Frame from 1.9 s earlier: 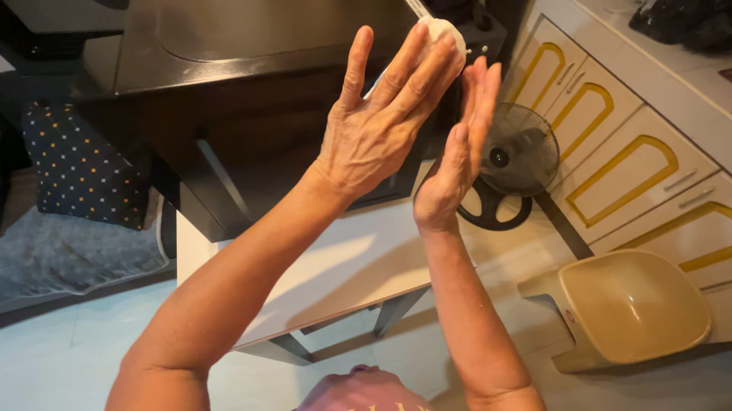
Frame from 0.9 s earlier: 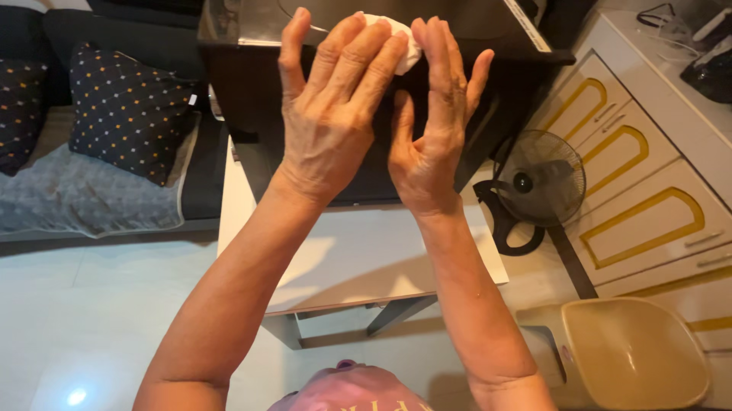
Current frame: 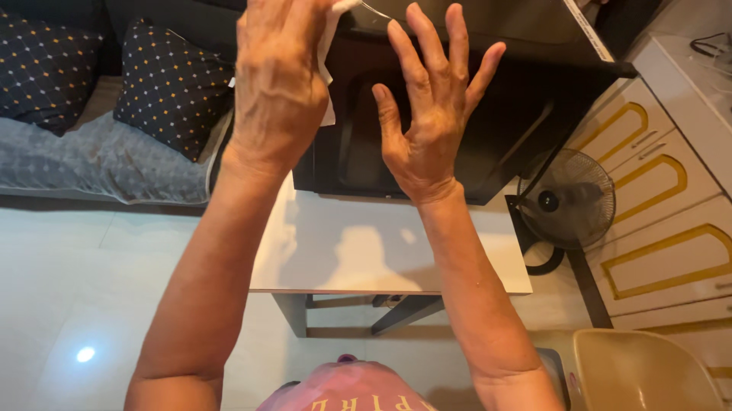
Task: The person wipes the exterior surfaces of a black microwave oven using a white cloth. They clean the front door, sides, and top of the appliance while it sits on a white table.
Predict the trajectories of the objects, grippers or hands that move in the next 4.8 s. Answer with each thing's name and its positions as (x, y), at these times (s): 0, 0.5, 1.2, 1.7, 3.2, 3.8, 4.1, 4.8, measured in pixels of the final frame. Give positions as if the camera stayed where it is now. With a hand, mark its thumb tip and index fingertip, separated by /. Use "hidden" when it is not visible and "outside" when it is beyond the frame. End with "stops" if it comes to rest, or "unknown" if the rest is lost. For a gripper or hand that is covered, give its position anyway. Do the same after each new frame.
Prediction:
white cloth: (326, 34) (325, 34) (330, 126) (338, 170) (445, 185) (481, 165) (477, 171) (483, 157)
left hand: (308, 36)/(330, 3) (315, 79)/(331, 35) (328, 148)/(344, 131) (330, 195)/(343, 179) (426, 217)/(442, 194) (458, 195)/(473, 182) (456, 200)/(472, 187) (464, 188)/(481, 170)
right hand: (371, 81)/(393, 29) (364, 119)/(404, 69) (375, 124)/(398, 75) (383, 135)/(397, 90) (498, 203)/(508, 175) (496, 204)/(498, 170) (493, 205)/(495, 172) (482, 211)/(502, 172)

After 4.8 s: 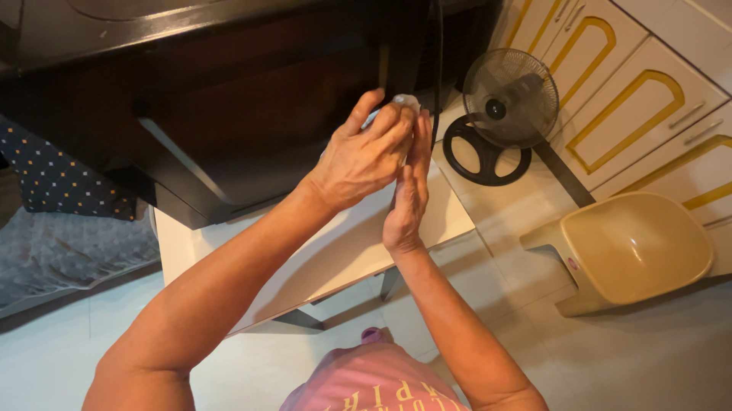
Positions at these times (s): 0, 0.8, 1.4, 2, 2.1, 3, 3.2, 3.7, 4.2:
white cloth: (398, 110) (404, 98) (404, 93) (399, 81) (398, 86) (428, 26) (410, 27) (379, 11) outside
left hand: (393, 149)/(402, 124) (394, 148)/(405, 118) (395, 144)/(400, 121) (396, 127)/(410, 92) (400, 132)/(416, 94) (429, 94)/(446, 49) (405, 94)/(430, 32) (372, 65)/(385, 10) (282, 41)/outside
right hand: (412, 169)/(423, 118) (407, 183)/(422, 118) (399, 198)/(423, 127) (422, 183)/(444, 105) (427, 182)/(447, 101) (457, 166)/(490, 63) (437, 169)/(481, 61) (399, 115)/(454, 17) (306, 47)/outside

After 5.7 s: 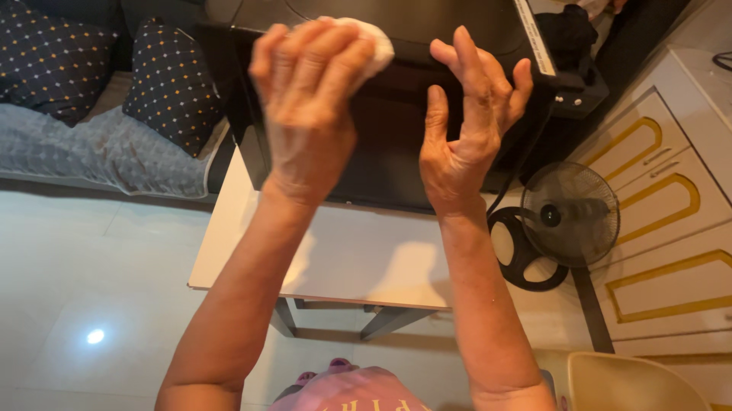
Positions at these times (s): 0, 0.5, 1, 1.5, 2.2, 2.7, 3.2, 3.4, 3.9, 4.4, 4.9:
white cloth: (364, 46) (326, 48) (351, 47) (308, 36) (313, 49) (320, 87) (320, 115) (319, 121) (318, 144) (320, 159) (355, 115)
left hand: (347, 71)/(364, 39) (315, 61)/(328, 37) (336, 71)/(352, 38) (303, 56)/(310, 28) (316, 63)/(316, 38) (319, 95)/(323, 80) (318, 128)/(321, 107) (322, 131)/(323, 118) (323, 148)/(324, 143) (316, 167)/(323, 156) (353, 127)/(360, 111)
right hand: (427, 85)/(460, 42) (423, 83)/(454, 36) (435, 83)/(456, 34) (392, 84)/(410, 31) (400, 78)/(409, 26) (399, 75)/(412, 23) (398, 72)/(420, 22) (401, 69)/(420, 17) (405, 62)/(415, 6) (413, 72)/(420, 22) (451, 163)/(499, 129)

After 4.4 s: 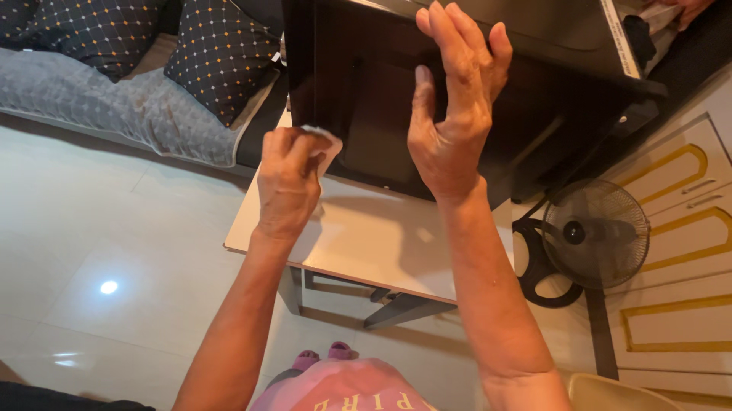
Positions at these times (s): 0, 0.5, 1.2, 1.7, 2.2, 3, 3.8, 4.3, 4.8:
white cloth: (323, 146) (362, 104) (393, 109) (436, 106) (450, 112) (447, 132) (432, 160) (422, 172) (412, 172)
left hand: (318, 154)/(327, 143) (360, 116)/(368, 100) (381, 128)/(415, 102) (431, 129)/(472, 101) (472, 135)/(507, 118) (468, 160)/(514, 140) (448, 194)/(472, 180) (424, 208)/(454, 192) (420, 209)/(453, 193)
right hand: (424, 68)/(436, 17) (452, 163)/(503, 132) (447, 183)/(505, 160) (485, 183)/(544, 156) (491, 181)/(543, 155) (493, 195)/(539, 165) (473, 211)/(519, 171) (478, 204)/(519, 163) (489, 201)/(530, 166)

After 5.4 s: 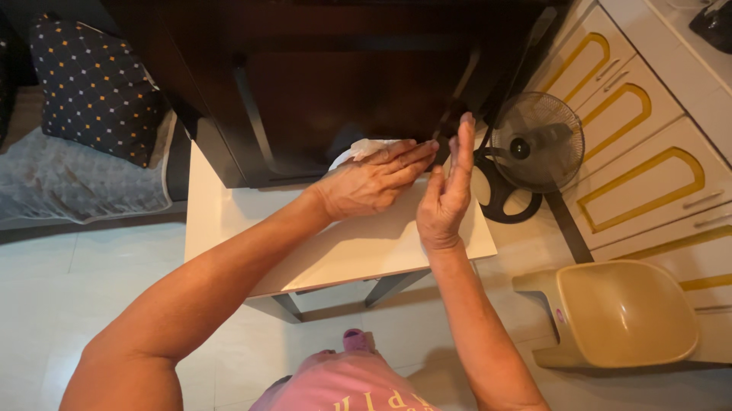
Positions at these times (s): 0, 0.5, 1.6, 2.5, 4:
white cloth: (368, 153) (367, 156) (328, 157) (345, 133) (372, 136)
left hand: (390, 190)/(414, 164) (390, 199)/(419, 165) (349, 195)/(367, 170) (358, 160)/(381, 140) (379, 173)/(406, 150)
right hand: (441, 172)/(466, 126) (446, 167)/(471, 122) (419, 199)/(468, 151) (399, 198)/(443, 149) (374, 196)/(424, 144)

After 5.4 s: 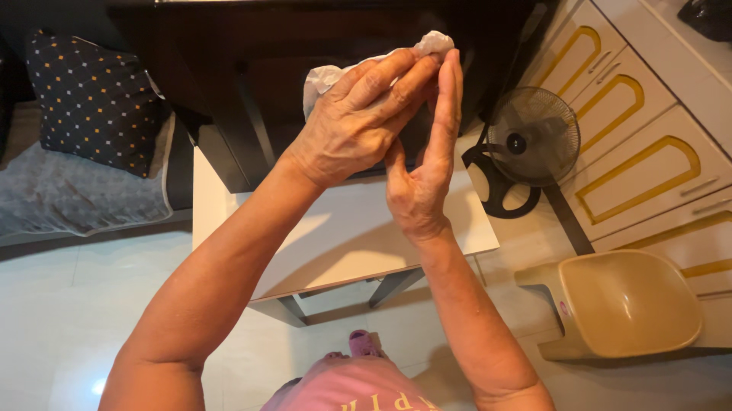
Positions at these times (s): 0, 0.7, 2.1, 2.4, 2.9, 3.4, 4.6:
white cloth: (377, 71) (377, 49) (345, 84) (334, 117) (327, 151) (327, 172) outside
left hand: (397, 112)/(424, 77) (394, 85)/(417, 58) (353, 117)/(372, 91) (340, 145)/(360, 121) (336, 181)/(353, 162) (343, 207)/(357, 180) (263, 18)/outside
right hand: (389, 130)/(446, 76) (384, 132)/(429, 77) (395, 168)/(400, 132) (382, 176)/(381, 144) (377, 181)/(380, 147) (376, 185)/(381, 150) (462, 54)/outside

